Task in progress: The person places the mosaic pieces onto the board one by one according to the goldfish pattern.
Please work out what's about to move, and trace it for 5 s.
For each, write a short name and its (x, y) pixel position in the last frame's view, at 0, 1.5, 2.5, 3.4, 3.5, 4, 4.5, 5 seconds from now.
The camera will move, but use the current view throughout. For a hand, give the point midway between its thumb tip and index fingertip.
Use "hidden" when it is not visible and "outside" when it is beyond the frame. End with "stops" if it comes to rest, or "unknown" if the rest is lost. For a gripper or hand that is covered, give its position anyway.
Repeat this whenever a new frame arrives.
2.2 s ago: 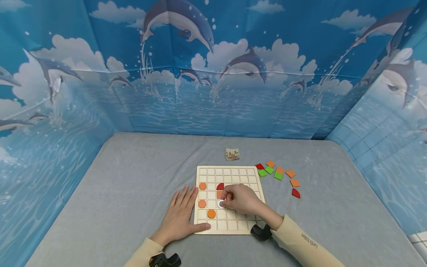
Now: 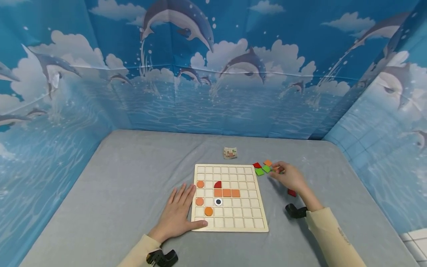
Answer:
orange square tile: (277, 169) (278, 170) (266, 175) (234, 198) (232, 200) (228, 201) stops
right hand: (277, 171) (284, 171) (270, 175) (241, 199) (240, 200) (235, 201) stops

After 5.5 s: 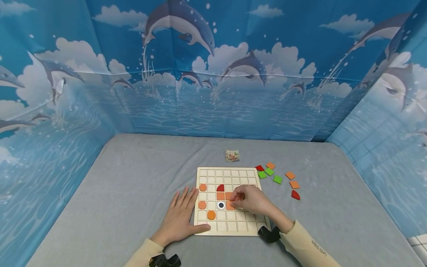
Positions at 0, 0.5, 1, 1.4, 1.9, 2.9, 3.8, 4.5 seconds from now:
right hand: (238, 204) (238, 205) (240, 203) (250, 197) (272, 186) (299, 184) stops

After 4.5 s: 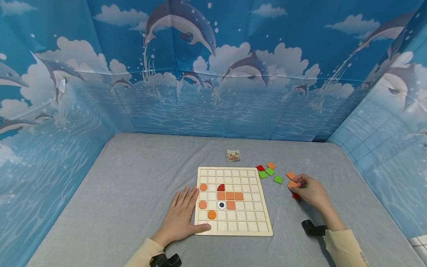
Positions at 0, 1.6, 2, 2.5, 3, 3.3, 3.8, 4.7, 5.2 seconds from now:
orange square tile: (293, 185) (254, 196) (244, 202) (241, 205) stops
right hand: (299, 186) (259, 195) (251, 201) (248, 203) (247, 204) (247, 203) (246, 204) (264, 178) (267, 168)

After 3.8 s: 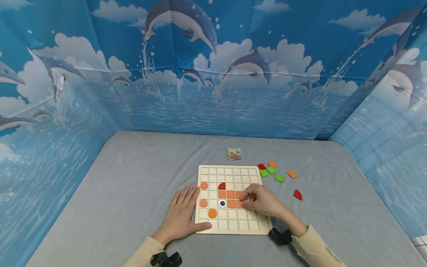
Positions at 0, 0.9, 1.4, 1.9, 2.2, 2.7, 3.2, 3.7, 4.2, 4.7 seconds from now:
red quarter-circle tile: (262, 167) (262, 167) (262, 166) (261, 165) (262, 165) (263, 163) (250, 176) (229, 205) (223, 213) (223, 213)
right hand: (248, 204) (265, 177) (269, 166) (268, 165) (269, 166) (269, 165) (256, 179) (237, 205) (231, 213) (231, 214)

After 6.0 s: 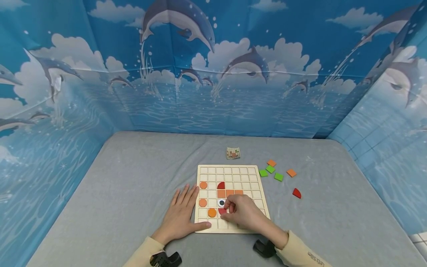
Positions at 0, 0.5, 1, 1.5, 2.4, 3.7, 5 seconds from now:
orange square tile: (292, 173) (292, 173) (292, 173) (292, 173) (291, 173) (291, 174) (237, 211)
right hand: (230, 214) (232, 215) (238, 211) (271, 178) (297, 173) (298, 178) (246, 210)

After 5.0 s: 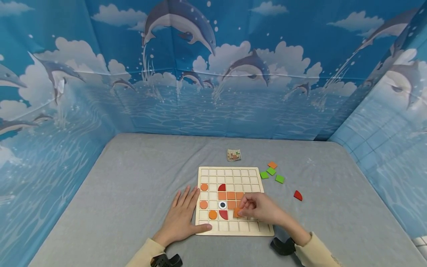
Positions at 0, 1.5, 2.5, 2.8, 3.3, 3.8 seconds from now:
right hand: (246, 212) (241, 214) (253, 196) (266, 177) (278, 166) (279, 166)

